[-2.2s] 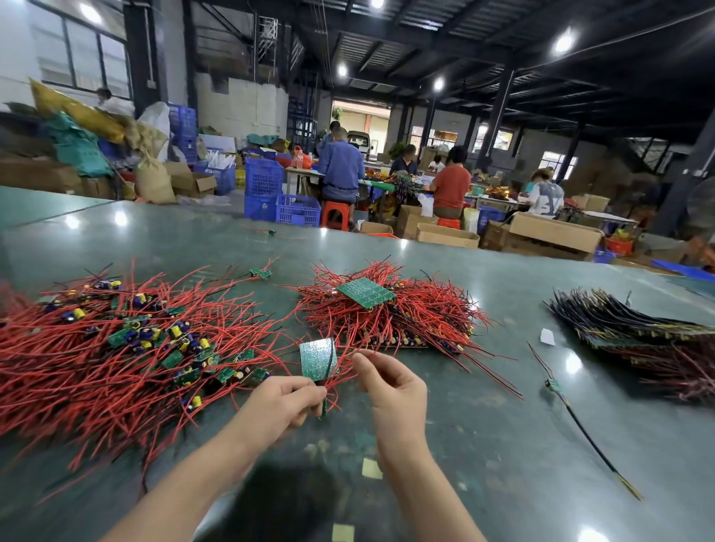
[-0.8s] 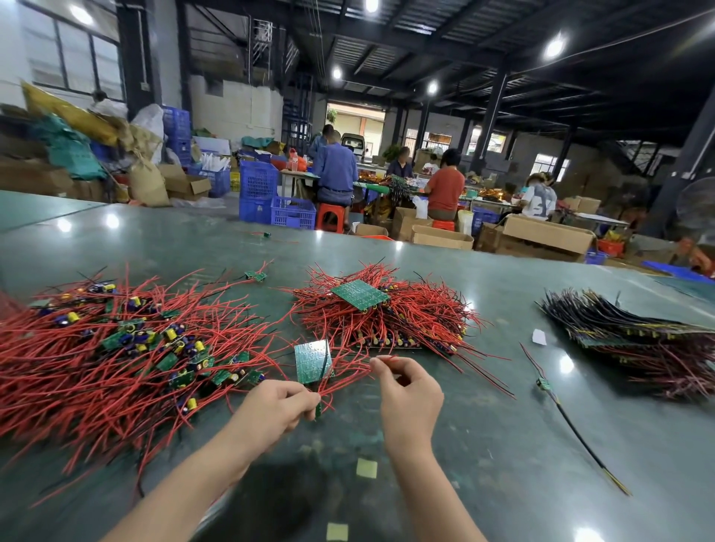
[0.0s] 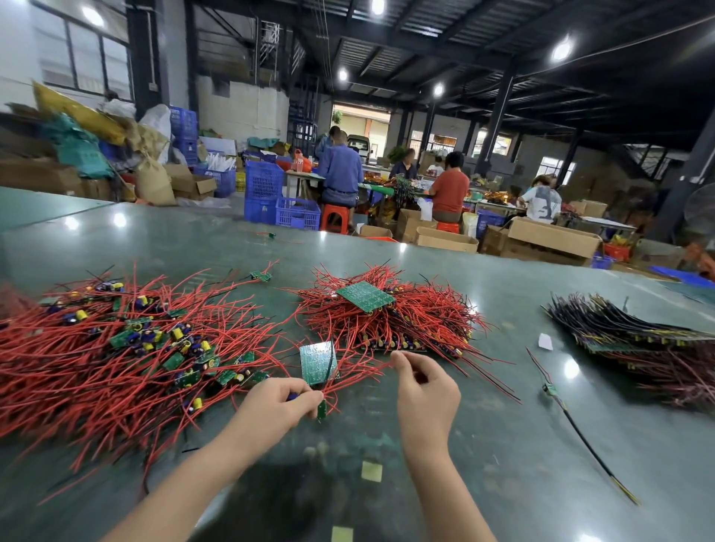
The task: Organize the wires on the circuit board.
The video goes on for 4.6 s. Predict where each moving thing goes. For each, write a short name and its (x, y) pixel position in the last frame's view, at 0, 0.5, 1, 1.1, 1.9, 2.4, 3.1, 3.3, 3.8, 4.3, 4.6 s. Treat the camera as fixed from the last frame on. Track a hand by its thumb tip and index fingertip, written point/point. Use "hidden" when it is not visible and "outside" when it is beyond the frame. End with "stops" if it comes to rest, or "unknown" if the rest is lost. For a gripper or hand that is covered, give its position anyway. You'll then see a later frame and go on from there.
small green circuit module with red and black wires: (292, 396) (292, 394) (292, 393) (289, 392) (278, 386) (144, 300) (169, 343) stops
small green circuit module with red and black wires: hidden hidden hidden hidden hidden hidden hidden (303, 405) (273, 382) (317, 384) (320, 383)
small green circuit module with red and black wires: (322, 410) (322, 410) (322, 410) (322, 410) (322, 410) (338, 398) (361, 383) (394, 381) (409, 399) (424, 418) (424, 418)
left hand: (325, 393)/(313, 421) (318, 386)/(309, 417) (327, 387)/(312, 412) (325, 389)/(310, 409) (305, 377)/(283, 401) (145, 302)/(135, 279) (308, 405)/(321, 371) (297, 393)/(304, 380) (293, 379)/(296, 370) (308, 385)/(318, 362) (315, 396)/(320, 376)
right hand: (394, 353)/(390, 357) (343, 367)/(335, 362) (338, 372)/(333, 371) (347, 368)/(344, 363) (380, 357)/(376, 354) (309, 407)/(307, 394) (351, 389)/(351, 370) (384, 375)/(387, 360) (403, 388)/(412, 364) (327, 389)/(316, 374) (321, 383)/(321, 376)

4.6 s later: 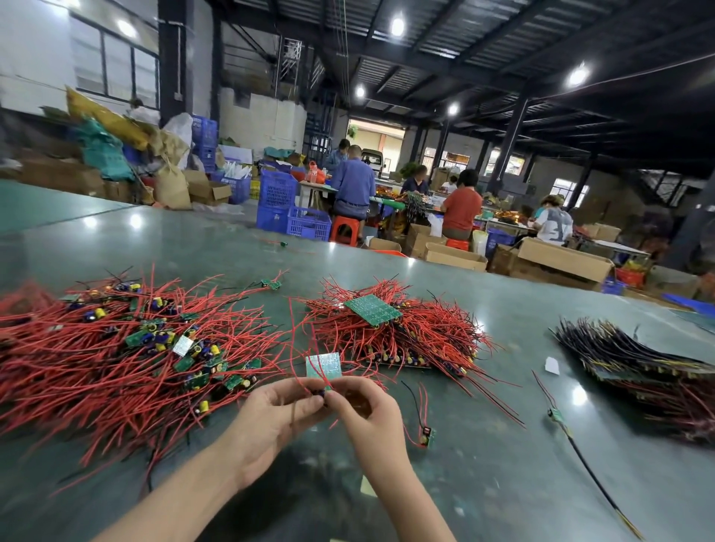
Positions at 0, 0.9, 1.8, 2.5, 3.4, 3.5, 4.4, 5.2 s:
small green circuit module with red and black wires: (325, 394) (320, 410) (321, 418) (295, 397) (288, 393) (288, 393) (297, 407) (313, 400)
left hand: (319, 407)/(325, 387) (331, 428)/(344, 418) (331, 398)/(339, 412) (335, 393)/(315, 411) (317, 390)/(316, 393) (317, 391)/(316, 395) (319, 406)/(309, 408) (329, 401)/(325, 400)
right hand: (325, 394)/(326, 388) (330, 401)/(322, 395) (339, 384)/(332, 386) (346, 381)/(338, 387) (378, 374)/(373, 374) (376, 374)/(371, 375) (393, 375)/(381, 386) (336, 387)/(329, 402)

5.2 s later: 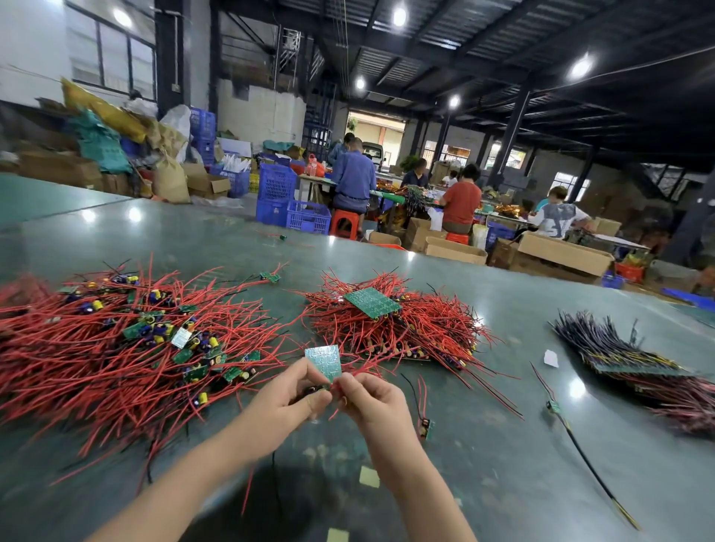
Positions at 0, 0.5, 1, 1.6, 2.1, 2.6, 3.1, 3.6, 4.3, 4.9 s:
small green circuit module with red and black wires: (313, 391) (306, 388) (306, 390) (299, 395) (297, 401) (287, 346) (328, 377) (330, 403) (313, 406) (304, 403)
left hand: (329, 392)/(324, 391) (323, 390)/(317, 389) (320, 395)/(314, 394) (317, 398)/(309, 396) (320, 403)/(311, 404) (290, 359)/(293, 337) (330, 393)/(325, 369) (333, 389)/(333, 383) (340, 404)/(340, 404) (327, 390)/(322, 408)
right hand: (335, 379)/(328, 393) (340, 372)/(332, 385) (357, 369)/(347, 376) (383, 365)/(377, 383) (406, 361)/(402, 358) (404, 361)/(387, 354) (339, 369)/(320, 378) (330, 380)/(323, 395) (335, 385)/(331, 374) (327, 387)/(320, 378)

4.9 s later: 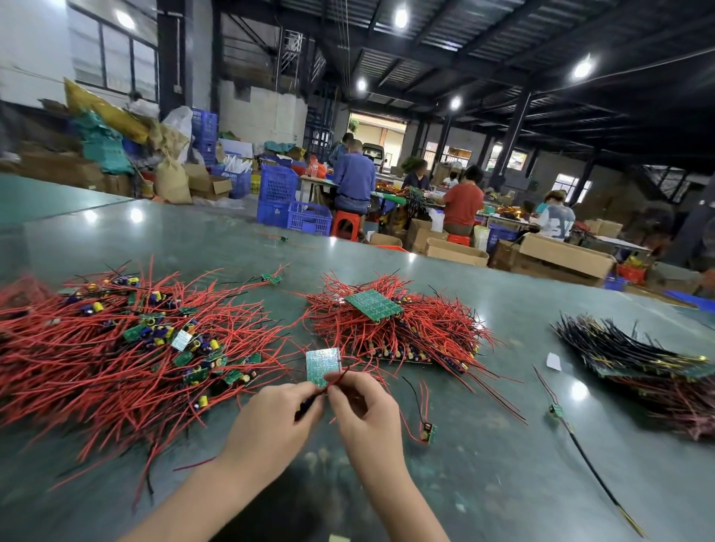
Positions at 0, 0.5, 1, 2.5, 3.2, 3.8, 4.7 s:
small green circuit module with red and black wires: (305, 407) (304, 403) (301, 395) (286, 396) (285, 396) (285, 395) hidden
small green circuit module with red and black wires: (427, 431) (427, 431) (427, 431) (427, 431) (427, 431) (429, 421) (431, 410)
left hand: (327, 393)/(323, 411) (331, 397)/(324, 419) (332, 382)/(334, 407) (322, 385)/(310, 406) (319, 387)/(307, 405) (319, 383)/(303, 402) (275, 419)/(284, 359)
right hand: (328, 390)/(321, 381) (337, 380)/(332, 379) (340, 373)/(342, 381) (370, 369)/(372, 367) (376, 366)/(375, 369) (385, 366)/(383, 363) (426, 405)/(428, 386)

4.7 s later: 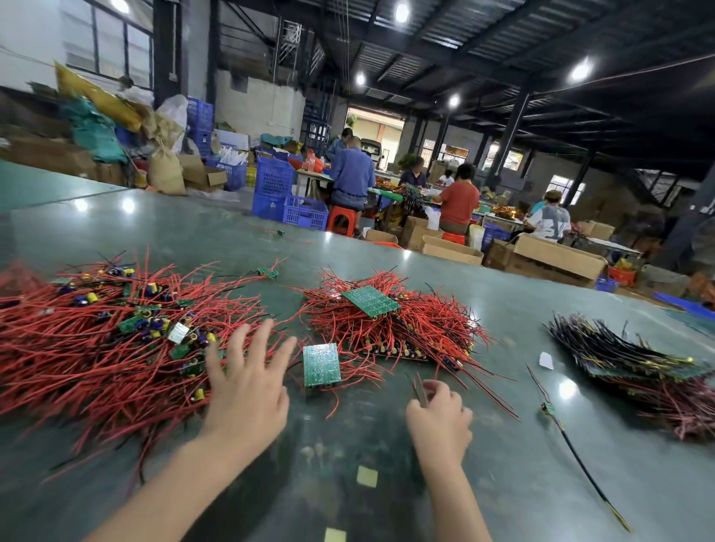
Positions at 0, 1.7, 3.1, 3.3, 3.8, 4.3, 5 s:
small green circuit module with red and black wires: (427, 407) (329, 377) (312, 411) (308, 404) (297, 388) (292, 390) (295, 397)
left hand: (272, 414)/(282, 355) (325, 389)/(326, 376) (327, 388)/(326, 405) (335, 380)/(327, 402) (335, 375)/(323, 398) (325, 380)/(310, 405) (320, 383)/(307, 410)
right hand: (422, 401)/(425, 383) (331, 395)/(321, 372) (335, 375)/(328, 389) (344, 374)/(334, 386) (355, 369)/(346, 374) (382, 363)/(385, 359) (393, 358)/(398, 359)

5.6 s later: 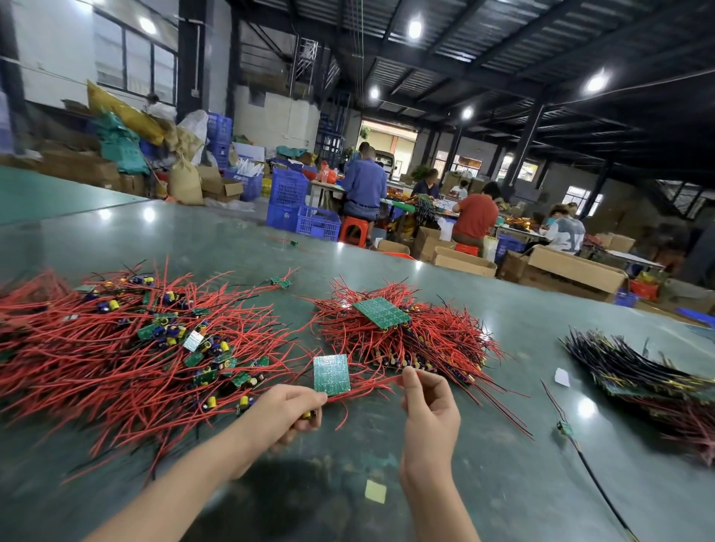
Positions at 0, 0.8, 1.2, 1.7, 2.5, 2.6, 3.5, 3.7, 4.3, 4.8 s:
small green circuit module with red and black wires: (307, 415) (305, 357) (342, 392) (341, 417) (334, 419) (327, 417) (292, 393) (291, 394) (290, 395) hidden
left hand: (331, 394)/(318, 422) (309, 377)/(309, 353) (346, 411)/(343, 385) (345, 418)/(349, 420) (347, 400)/(352, 419) (340, 392)/(347, 419) (328, 382)/(311, 414) (325, 381)/(308, 414) (324, 379)/(304, 413) (250, 365)/(231, 324)
right hand: (408, 370)/(408, 377) (378, 377)/(356, 392) (354, 378)/(340, 389) (340, 393)/(340, 392) (353, 385)/(355, 402) (355, 382)/(350, 401) (382, 377)/(377, 378) (389, 371)/(378, 377) (395, 374)/(389, 377) (384, 384)/(374, 376)

